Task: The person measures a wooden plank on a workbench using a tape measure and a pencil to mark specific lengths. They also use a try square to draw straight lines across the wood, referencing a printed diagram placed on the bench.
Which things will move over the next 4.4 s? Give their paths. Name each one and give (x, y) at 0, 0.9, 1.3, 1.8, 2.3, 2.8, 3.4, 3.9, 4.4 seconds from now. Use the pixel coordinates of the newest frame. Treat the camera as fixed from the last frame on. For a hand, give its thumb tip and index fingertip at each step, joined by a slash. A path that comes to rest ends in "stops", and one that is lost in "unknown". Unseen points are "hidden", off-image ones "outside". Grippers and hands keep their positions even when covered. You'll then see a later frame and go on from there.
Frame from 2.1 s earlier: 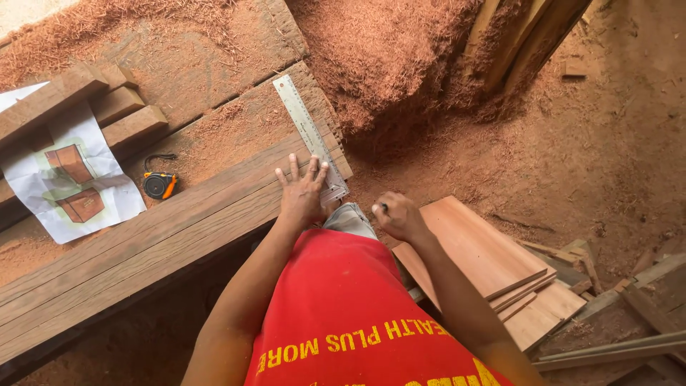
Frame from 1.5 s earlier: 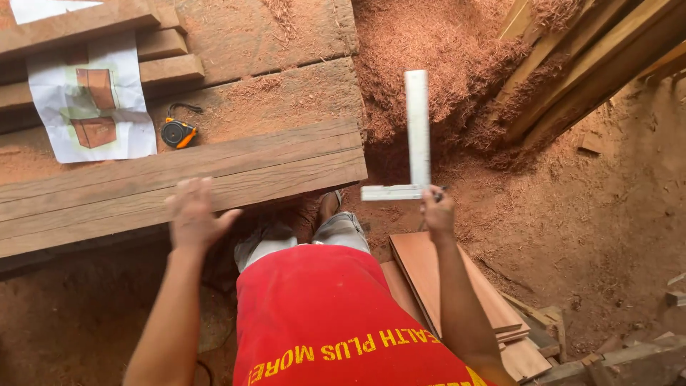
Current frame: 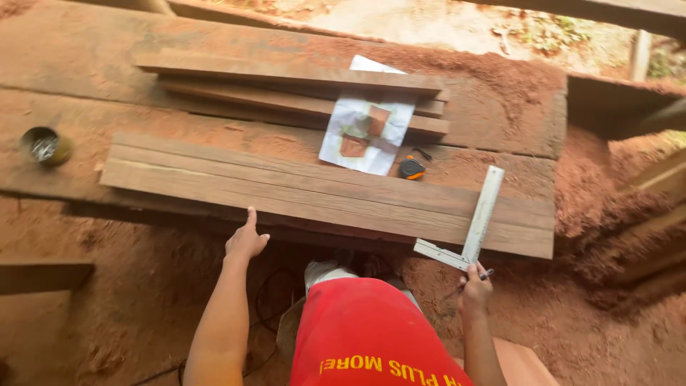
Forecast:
metal try square: (479, 225) (375, 197) (328, 179) (333, 172) (340, 175) stops
slim grey pencil: (472, 283) (410, 246) (359, 216) (357, 210) (417, 224) (423, 176) (404, 163) stops
left hand: (268, 233)/(252, 203) (254, 232)/(247, 201) (275, 200)/(266, 187) (303, 183)/(298, 163) (307, 183)/(302, 166) stops
right hand: (472, 263)/(473, 258) (400, 232)/(392, 230) (346, 209)/(340, 208) (347, 204)/(344, 201) (408, 215)/(415, 212) (438, 166)/(421, 167) (398, 159)/(402, 159) stops

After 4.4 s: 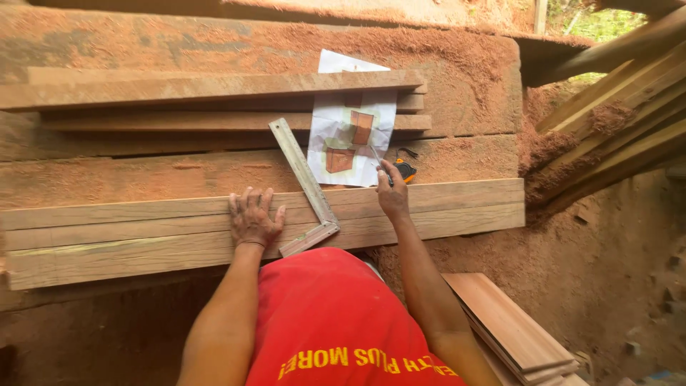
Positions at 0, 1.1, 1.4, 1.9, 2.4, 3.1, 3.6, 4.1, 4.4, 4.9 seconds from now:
slim grey pencil: (382, 165) (395, 165) (376, 154) (365, 149) (362, 149) (361, 151) (408, 146) (440, 148) (416, 184) (399, 225)
black and orange tape measure: (404, 170) (404, 170) (404, 170) (404, 170) (404, 170) (404, 170) (404, 170) (415, 164) (400, 201) (369, 246)
left hand: (284, 207)/(270, 188) (287, 213)/(273, 193) (287, 212)/(273, 193) (287, 213)/(273, 194) (287, 212)/(274, 193) (289, 212)/(275, 194) (288, 212)/(274, 193) (288, 210)/(274, 191) (338, 232)/(322, 190) (367, 261)/(370, 225)
right hand: (381, 172)/(381, 161) (391, 170)/(393, 162) (371, 161)/(375, 148) (359, 157)/(365, 141) (355, 158)/(364, 140) (353, 165)/(363, 144) (392, 157)/(392, 147) (399, 174)/(423, 152) (385, 209)/(399, 189) (376, 245)/(381, 227)

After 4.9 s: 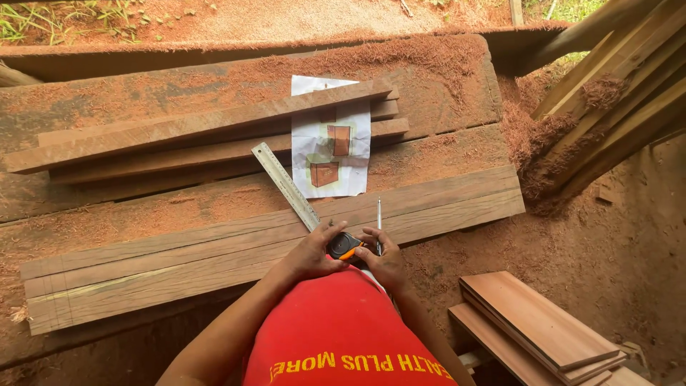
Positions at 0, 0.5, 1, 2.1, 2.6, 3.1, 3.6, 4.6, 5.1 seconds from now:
slim grey pencil: (379, 225) (384, 228) (398, 227) hidden hidden (462, 266) (450, 273) (444, 252) (389, 229)
black and orange tape measure: (344, 247) (345, 255) (317, 248) (286, 262) (253, 276) (198, 272) (218, 245) (243, 242) (258, 240)
left hand: (348, 263)/(347, 229) (363, 275)/(347, 248) (326, 252)/(335, 238) (296, 260)/(295, 251) unknown
right hand: (359, 248)/(363, 230) (360, 250)/(366, 233) (379, 247)/(382, 232) (416, 231)/(410, 236) (446, 227)/(443, 229) (460, 258)/(461, 252) (464, 271)/(453, 266) (435, 247)/(437, 245) (365, 233)/(369, 227)

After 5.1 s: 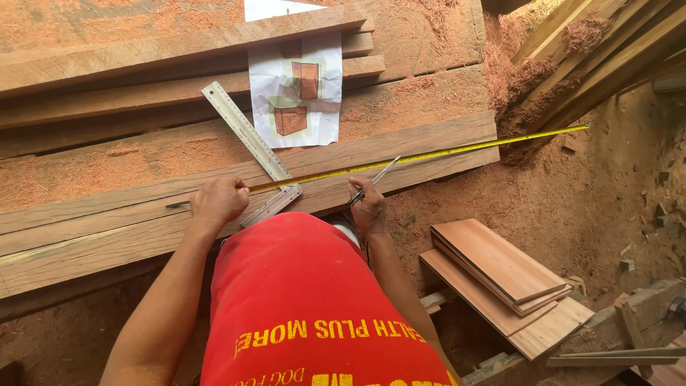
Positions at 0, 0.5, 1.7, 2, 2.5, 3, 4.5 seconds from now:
slim grey pencil: (375, 179) (362, 178) (377, 151) (394, 147) (412, 155) (412, 183) (407, 177)
black and orange tape measure: (233, 193) (238, 194) (51, 235) (76, 229) (106, 212) (139, 209) (186, 198)
left hand: (240, 192)/(244, 189) (248, 191)/(249, 191) (76, 230)/(71, 226) (93, 223)/(90, 220) (124, 209)/(122, 204) (151, 203)/(151, 200) (199, 193)/(198, 193)
right hand: (350, 184)/(354, 178) (337, 186)/(340, 184) (360, 164)/(356, 159) (374, 160)/(372, 154) (391, 164)/(391, 151) (390, 186)/(392, 177) (380, 181)/(385, 169)

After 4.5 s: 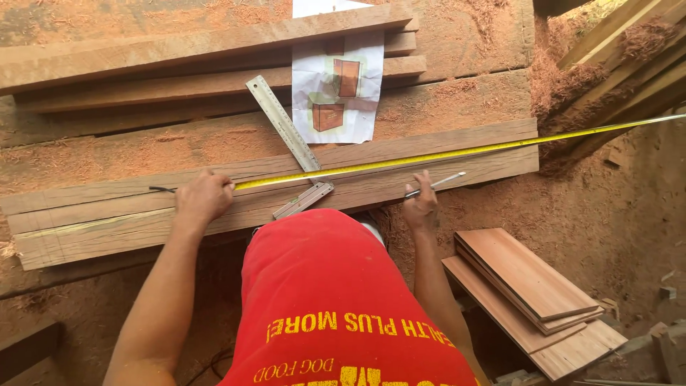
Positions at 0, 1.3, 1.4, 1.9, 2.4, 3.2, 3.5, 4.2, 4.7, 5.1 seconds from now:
slim grey pencil: (435, 184) (407, 168) (409, 167) (408, 167) (410, 169) (406, 177) (408, 177) (409, 180) (405, 177) (404, 176)
black and orange tape measure: (218, 190) (106, 203) (113, 199) (127, 197) (130, 201) (130, 207) (131, 206) (134, 204) (135, 195) (139, 190)
left hand: (230, 186)/(229, 186) (131, 198)/(126, 197) (134, 196)/(130, 194) (144, 191)/(144, 190) (145, 194)/(145, 192) (147, 202)/(146, 199) (147, 202)/(146, 199) (154, 201)/(148, 199) (157, 199)/(148, 198) (160, 202)/(149, 201)
right hand: (408, 186)/(413, 175) (384, 180)/(390, 166) (384, 180)/(390, 166) (384, 179)/(389, 165) (385, 182)/(390, 168) (385, 188)/(390, 174) (385, 188)/(391, 175) (388, 189)/(393, 176) (374, 196)/(389, 179) (373, 193)/(391, 178)

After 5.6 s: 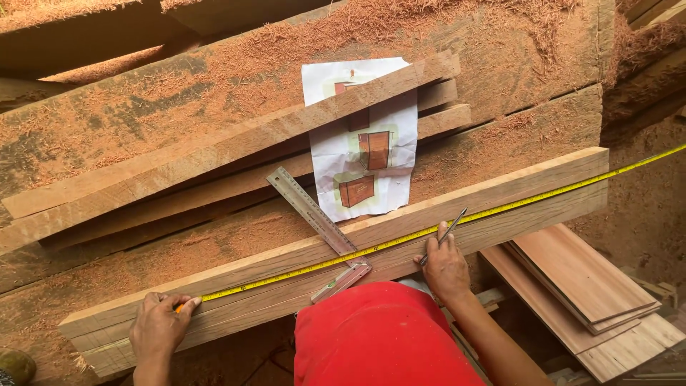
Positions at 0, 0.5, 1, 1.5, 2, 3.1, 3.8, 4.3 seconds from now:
slim grey pencil: (444, 236) (443, 236) (445, 234) (450, 231) hidden (488, 248) (448, 257) (481, 241)
black and orange tape measure: (177, 308) (175, 307) (177, 306) (180, 308) (176, 306) (154, 358) (265, 290) hidden
left hand: (197, 302)/(185, 301) (196, 301)/(185, 300) (199, 298)/(187, 298) (203, 294)/(193, 294) (193, 289)/(183, 286) (175, 339)/(169, 334) (281, 286)/(277, 280) (252, 265)/(247, 266)
right hand: (413, 256)/(433, 244) (413, 257)/(433, 241) (415, 256)/(435, 245) (421, 257)/(439, 244) (415, 250)/(431, 235) (448, 260)/(465, 239) (418, 272)/(427, 253) (442, 259)/(457, 243)

